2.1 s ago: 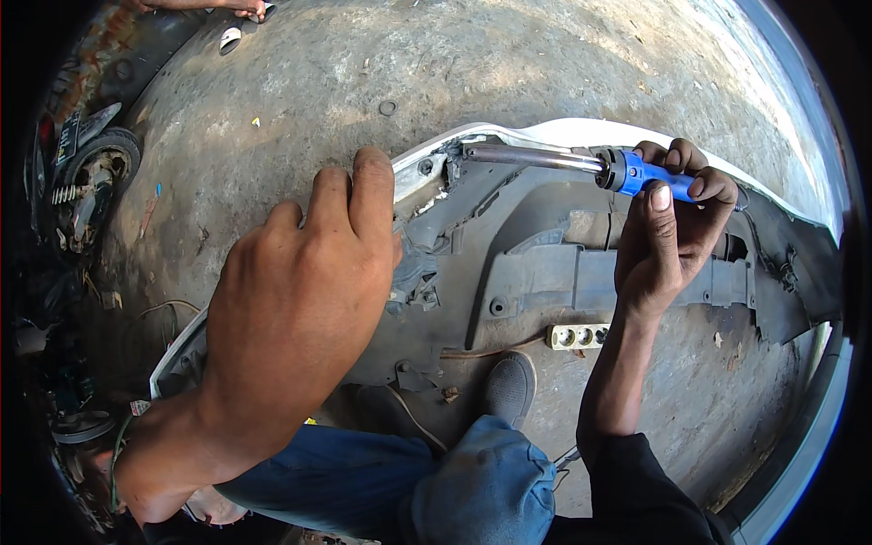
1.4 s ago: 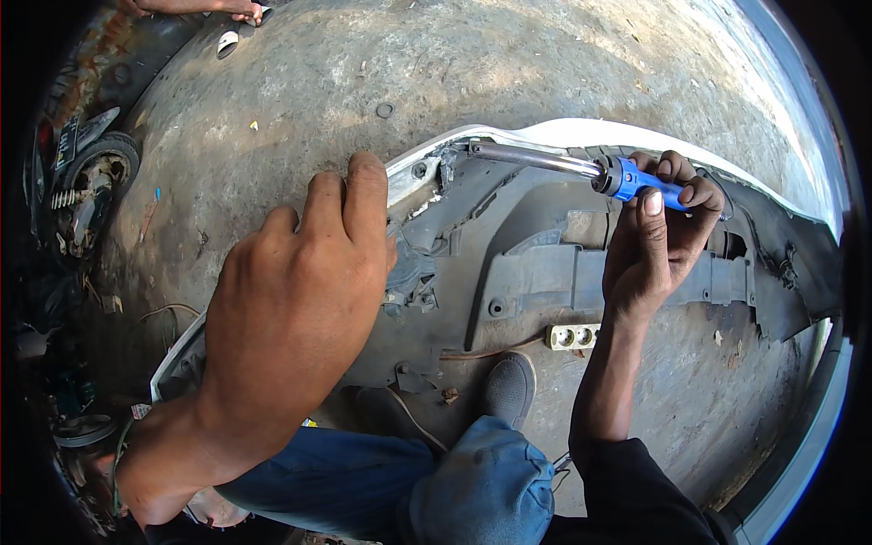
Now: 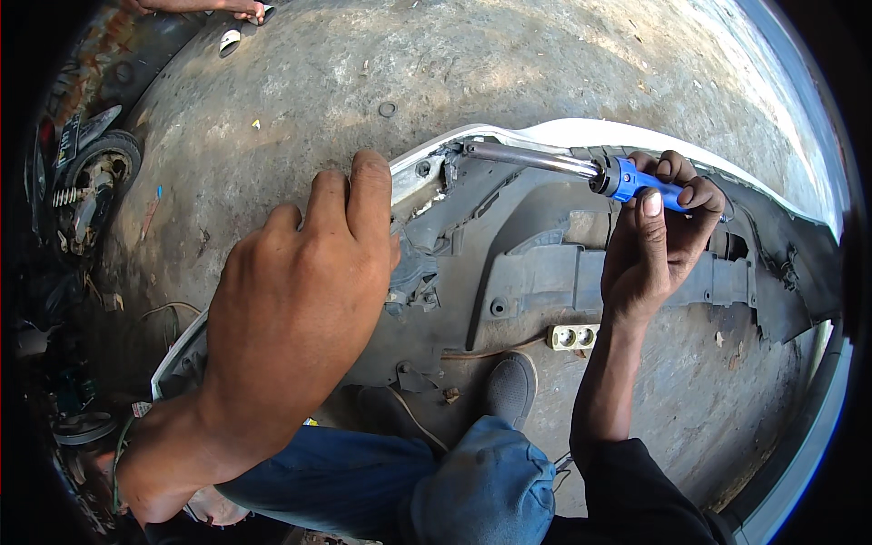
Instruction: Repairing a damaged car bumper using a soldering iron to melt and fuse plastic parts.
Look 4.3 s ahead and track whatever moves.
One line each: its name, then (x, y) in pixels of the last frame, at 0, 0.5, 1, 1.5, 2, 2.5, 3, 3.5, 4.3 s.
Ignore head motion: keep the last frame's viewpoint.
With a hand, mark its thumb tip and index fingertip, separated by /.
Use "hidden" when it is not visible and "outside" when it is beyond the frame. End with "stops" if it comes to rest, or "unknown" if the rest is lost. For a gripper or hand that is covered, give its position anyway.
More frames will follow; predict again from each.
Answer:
blue-handled soldering iron: (606, 176) (612, 175) (608, 178) (608, 176) (610, 170) (611, 173) (617, 184) (649, 260) (667, 219)
white car bumper with grey interior: (478, 240) (479, 240) (480, 240) (481, 240) (481, 239) (482, 239) (482, 239) (484, 237) (348, 375)
left hand: (361, 243)/(362, 168) (361, 244)/(365, 166) (361, 245)/(365, 166) (362, 244)/(365, 166) (362, 244)/(363, 166) (363, 244)/(365, 166) (364, 244)/(366, 167) (373, 243)/(362, 170) (205, 529)/(206, 483)
right hand: (647, 199)/(687, 194) (653, 204)/(688, 196) (649, 201)/(688, 196) (651, 205)/(685, 195) (649, 197)/(689, 189) (653, 201)/(686, 192) (655, 209)/(693, 204) (678, 281)/(697, 269) (700, 253)/(703, 227)

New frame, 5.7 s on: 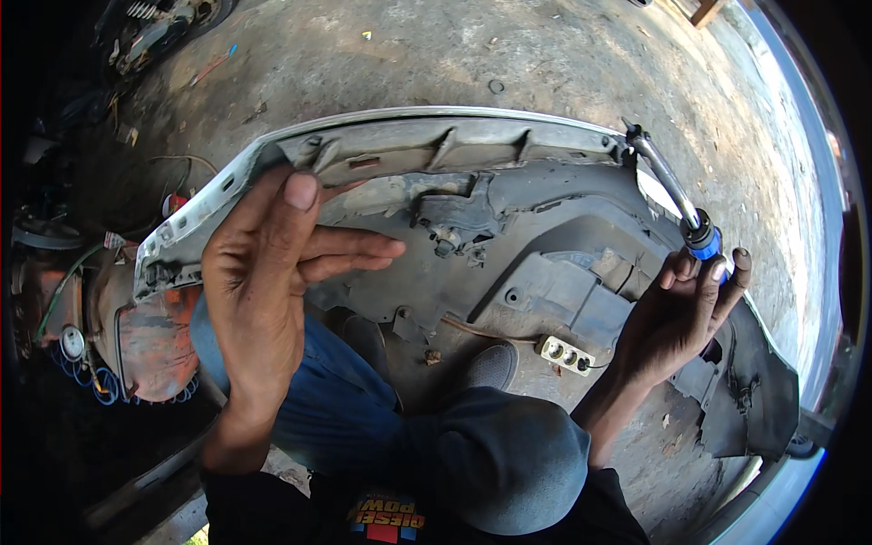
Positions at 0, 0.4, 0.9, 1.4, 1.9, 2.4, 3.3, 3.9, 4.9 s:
blue-handled soldering iron: (699, 232) (699, 238) (694, 230) (695, 166) (576, 76) (496, 72) (490, 77) (478, 69) (722, 239)
white car bumper with grey interior: (515, 237) (536, 232) (495, 234) (483, 242) (462, 251) (435, 270) (422, 263) (423, 257) (564, 222)
left hand: (280, 180)/(340, 183) (289, 184)/(328, 188) (301, 186)/(335, 168) (311, 188)/(340, 168) (310, 178)/(341, 161) (304, 188)/(329, 159) (265, 172)/(272, 110) (294, 184)/(301, 120) (279, 185)/(287, 123)
right hand: (724, 274)/(739, 248) (722, 275)/(737, 253) (717, 271)/(731, 250) (692, 232)/(728, 202) (484, 190)/(713, 123) (454, 174)/(610, 61) (473, 167)/(646, 70) (455, 172)/(657, 64) (706, 300)/(754, 287)

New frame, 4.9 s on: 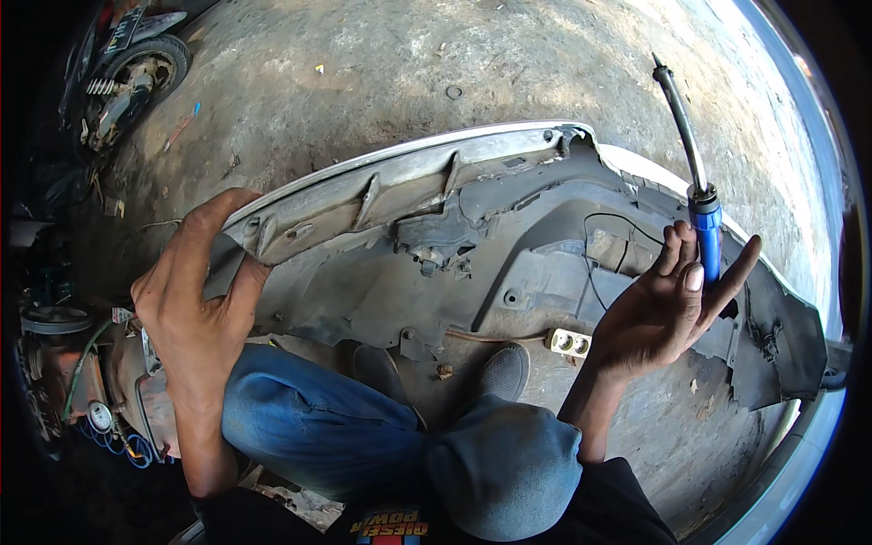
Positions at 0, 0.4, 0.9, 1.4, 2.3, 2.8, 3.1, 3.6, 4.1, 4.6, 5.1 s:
blue-handled soldering iron: (703, 203) (680, 218) (672, 223) (666, 226) (676, 221) (712, 217) (712, 233) (705, 224) (700, 265) (666, 244) (577, 164)
white car bumper with grey interior: (499, 243) (514, 236) (526, 231) (515, 229) (495, 249) (476, 274) (482, 278) (478, 272) (534, 245) (530, 226) (450, 236)
left hand: (245, 253)/(235, 198) (240, 262)/(231, 194) (262, 244)/(323, 192) (295, 229)/(344, 181) (272, 217)/(333, 168) (249, 182)/(307, 148) (260, 176)/(317, 144) (257, 182)/(325, 141) (226, 193)/(282, 139) (238, 211)/(295, 154) (284, 201)/(337, 153)
right hand: (695, 274)/(749, 244) (673, 282)/(731, 254) (666, 283)/(721, 255) (660, 285)/(716, 253) (674, 286)/(714, 246) (711, 289)/(731, 246) (710, 299)/(731, 263) (701, 295)/(720, 256) (692, 305)/(714, 289) (680, 272)/(703, 253) (605, 198)/(662, 136)

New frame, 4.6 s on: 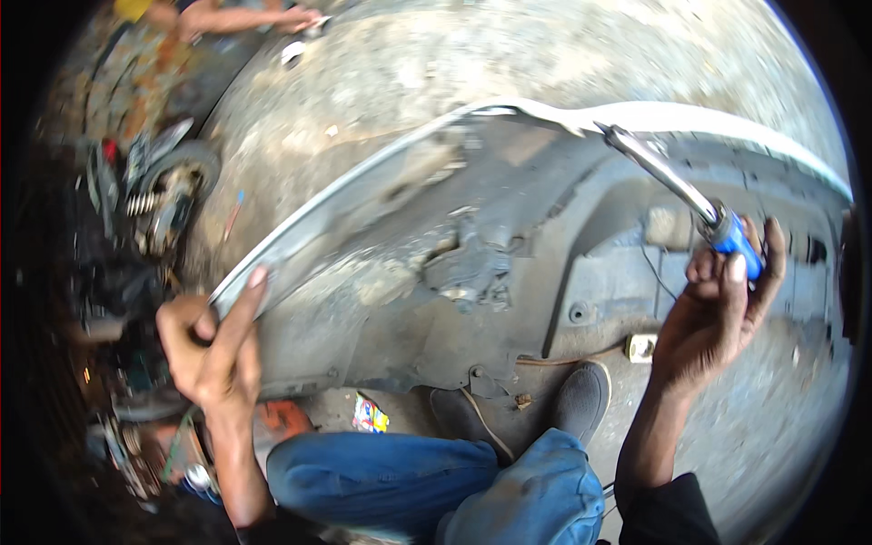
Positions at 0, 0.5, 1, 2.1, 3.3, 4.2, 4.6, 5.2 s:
blue-handled soldering iron: (721, 225) (499, 191) (541, 161) (528, 144) (537, 145) (533, 148) (537, 147) (547, 143)
white car bumper with grey interior: (541, 252) (383, 325) (416, 305) stops
left hand: (243, 319)/(252, 272) (269, 306)/(274, 266) (260, 313)/(266, 270) stops
right hand: (743, 264)/(771, 220) (529, 242)/(609, 81) (572, 208)/(680, 51) (568, 185)/(657, 24) (584, 186)/(670, 92) (561, 204)/(680, 98) (566, 202)/(682, 93) (577, 196)/(688, 94)

